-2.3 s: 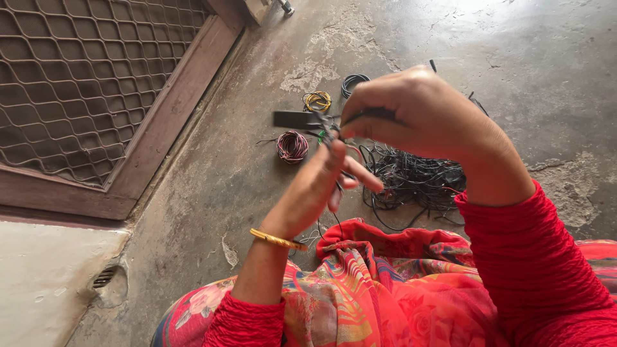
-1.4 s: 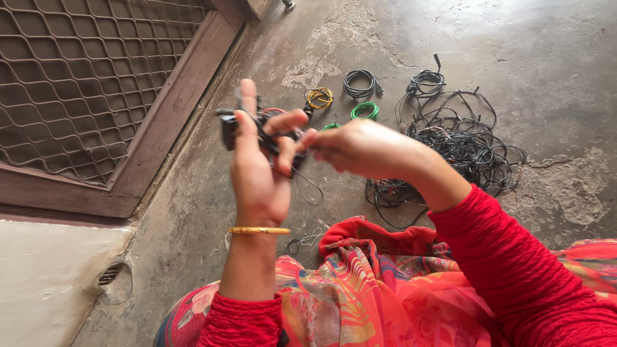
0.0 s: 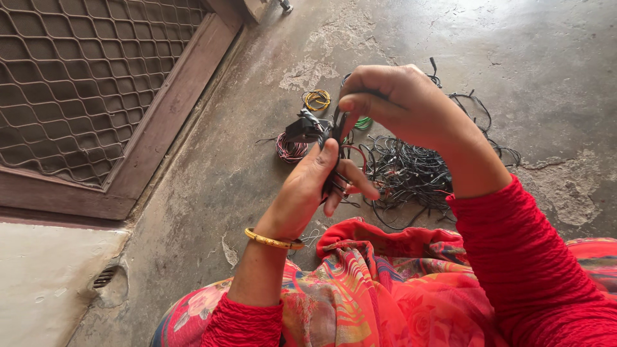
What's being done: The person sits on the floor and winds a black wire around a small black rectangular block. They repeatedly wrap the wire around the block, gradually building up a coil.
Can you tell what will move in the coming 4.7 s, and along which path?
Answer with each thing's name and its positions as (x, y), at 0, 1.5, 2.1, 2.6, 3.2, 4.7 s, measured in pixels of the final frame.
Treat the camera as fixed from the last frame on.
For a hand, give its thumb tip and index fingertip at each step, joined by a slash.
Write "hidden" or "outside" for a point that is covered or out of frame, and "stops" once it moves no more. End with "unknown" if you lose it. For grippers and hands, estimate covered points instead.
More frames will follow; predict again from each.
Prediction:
black string-light wire with rectangular block: (323, 138) (249, 132) (266, 133) (281, 129) (316, 143) (273, 114)
left hand: (327, 138)/(360, 139) (231, 110)/(236, 82) (255, 111)/(264, 82) (291, 120)/(296, 94) (323, 139)/(344, 186) (291, 100)/(282, 71)
right hand: (345, 105)/(346, 103) (312, 178)/(311, 167) (322, 143)/(314, 131) (320, 177)/(312, 164) (332, 133)/(334, 124) (345, 183)/(345, 174)

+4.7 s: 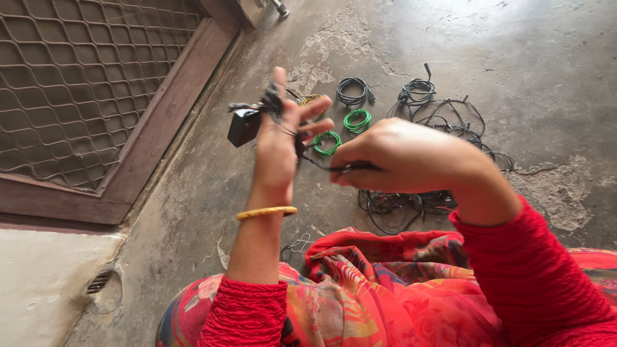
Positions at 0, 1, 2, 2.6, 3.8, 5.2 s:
black string-light wire with rectangular block: (270, 116) (337, 151) (348, 147) (357, 150) (247, 120) (314, 133)
left hand: (288, 102)/(279, 73) (345, 144)/(369, 168) (370, 156)/(379, 132) (364, 163)/(391, 148) (201, 109)/(226, 78) (283, 126)/(332, 88)
right hand: (342, 184)/(341, 176) (375, 97)/(377, 96) (377, 91)/(375, 91) (369, 88)/(371, 90) (328, 194)/(323, 189) (348, 114)/(349, 120)

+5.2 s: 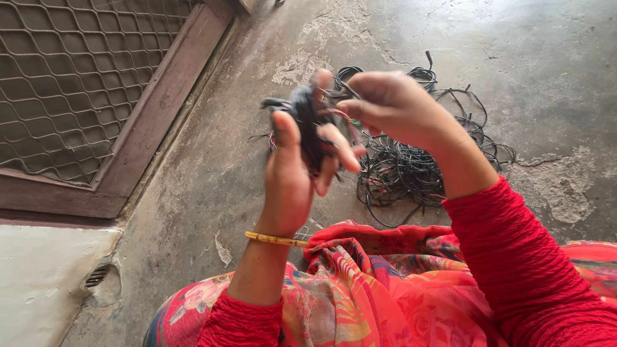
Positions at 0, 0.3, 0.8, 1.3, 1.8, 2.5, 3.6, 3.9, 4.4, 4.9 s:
black string-light wire with rectangular block: (307, 125) (237, 117) (268, 120) (329, 142) (301, 124) (282, 116) (362, 77) (334, 56) (287, 31) (351, 45)
left hand: (272, 119)/(323, 78) (182, 111)/(214, 67) (270, 106)/(273, 77) (317, 120)/(366, 147) (259, 108)/(329, 85) (264, 102)/(281, 75) (321, 44)/(406, 26) (292, 35)/outside (247, 12)/outside (361, 27)/(387, 5)
right hand: (342, 105)/(343, 112) (328, 146)/(322, 147) (345, 213)/(326, 182) (362, 109)/(365, 98) (347, 109)/(348, 112) (342, 172)/(350, 162) (435, 52)/(431, 61) (401, 87)/(388, 84) (397, 117)/(408, 117) (397, 92)/(397, 73)

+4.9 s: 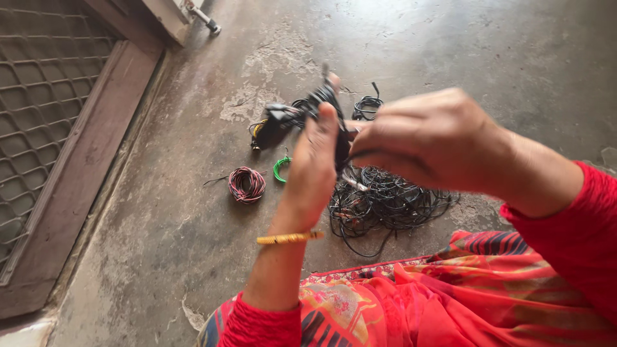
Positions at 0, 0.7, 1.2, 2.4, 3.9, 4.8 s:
black string-light wire with rectangular block: (313, 118) (343, 134) (233, 108) (381, 169) (318, 137) (369, 165)
left hand: (323, 104)/(338, 75) (311, 117)/(372, 92) (177, 99)/(209, 55) (372, 138)/(436, 158) (327, 115)/(348, 110) (342, 121)/(425, 144)
right hand: (366, 165)/(365, 148) (372, 110)/(361, 124) (349, 208)/(342, 196) (400, 99)/(388, 105) (370, 179)/(370, 166) (386, 130)/(368, 121)

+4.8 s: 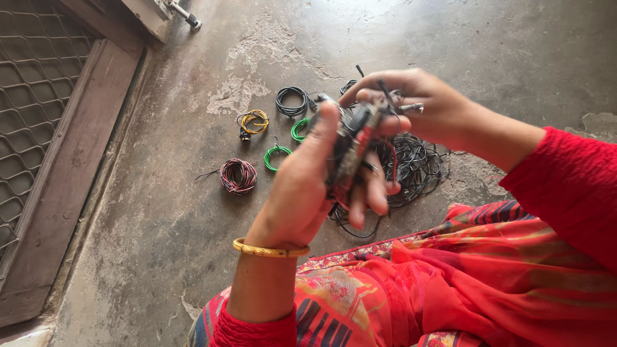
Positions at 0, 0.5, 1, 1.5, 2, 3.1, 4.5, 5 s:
black string-light wire with rectangular block: (351, 149) (282, 108) (290, 113) (349, 147) (350, 143) (297, 121) (328, 127) (268, 102)
left hand: (318, 105)/(404, 124) (227, 91)/(285, 45) (299, 102)/(325, 116) (337, 120)/(379, 137) (326, 114)/(400, 125) (323, 112)/(327, 139) (291, 102)/(358, 121) (219, 83)/(298, 79)
right hand: (366, 113)/(349, 106) (339, 187)/(348, 177) (348, 158)/(338, 145) (367, 104)/(356, 98) (365, 108)/(348, 108) (347, 180)/(345, 168) (349, 99)/(343, 107) (331, 177)/(324, 166)

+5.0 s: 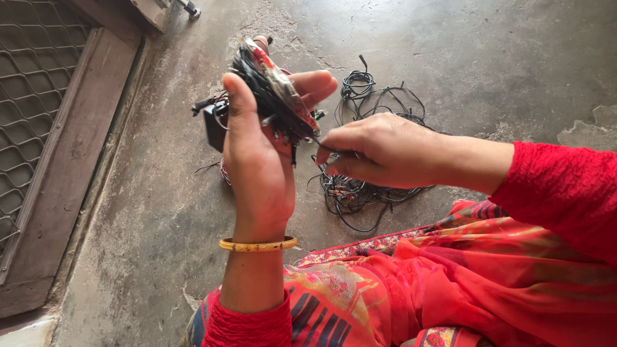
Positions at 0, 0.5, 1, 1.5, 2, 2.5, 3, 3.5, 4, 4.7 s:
black string-light wire with rectangular block: (270, 94) (286, 108) (340, 137) (342, 127) (285, 98) (297, 103) (339, 135) (367, 150) (333, 119) (273, 97)
left hand: (219, 74)/(300, 71) (294, 93)/(332, 120) (332, 103)/(373, 154) (290, 87)/(388, 99) (222, 75)/(309, 54) (291, 90)/(349, 103) (332, 100)/(384, 121) (348, 104)/(402, 141) (279, 88)/(361, 90) (232, 95)/(280, 50)
right hand: (333, 172)/(327, 160) (343, 166)/(343, 151) (364, 130)/(368, 98) (370, 87)/(360, 83) (342, 177)/(349, 165) (345, 175)/(350, 154) (357, 140)/(367, 106) (366, 73)/(368, 78) (353, 83)/(341, 99) (337, 159)/(329, 138)

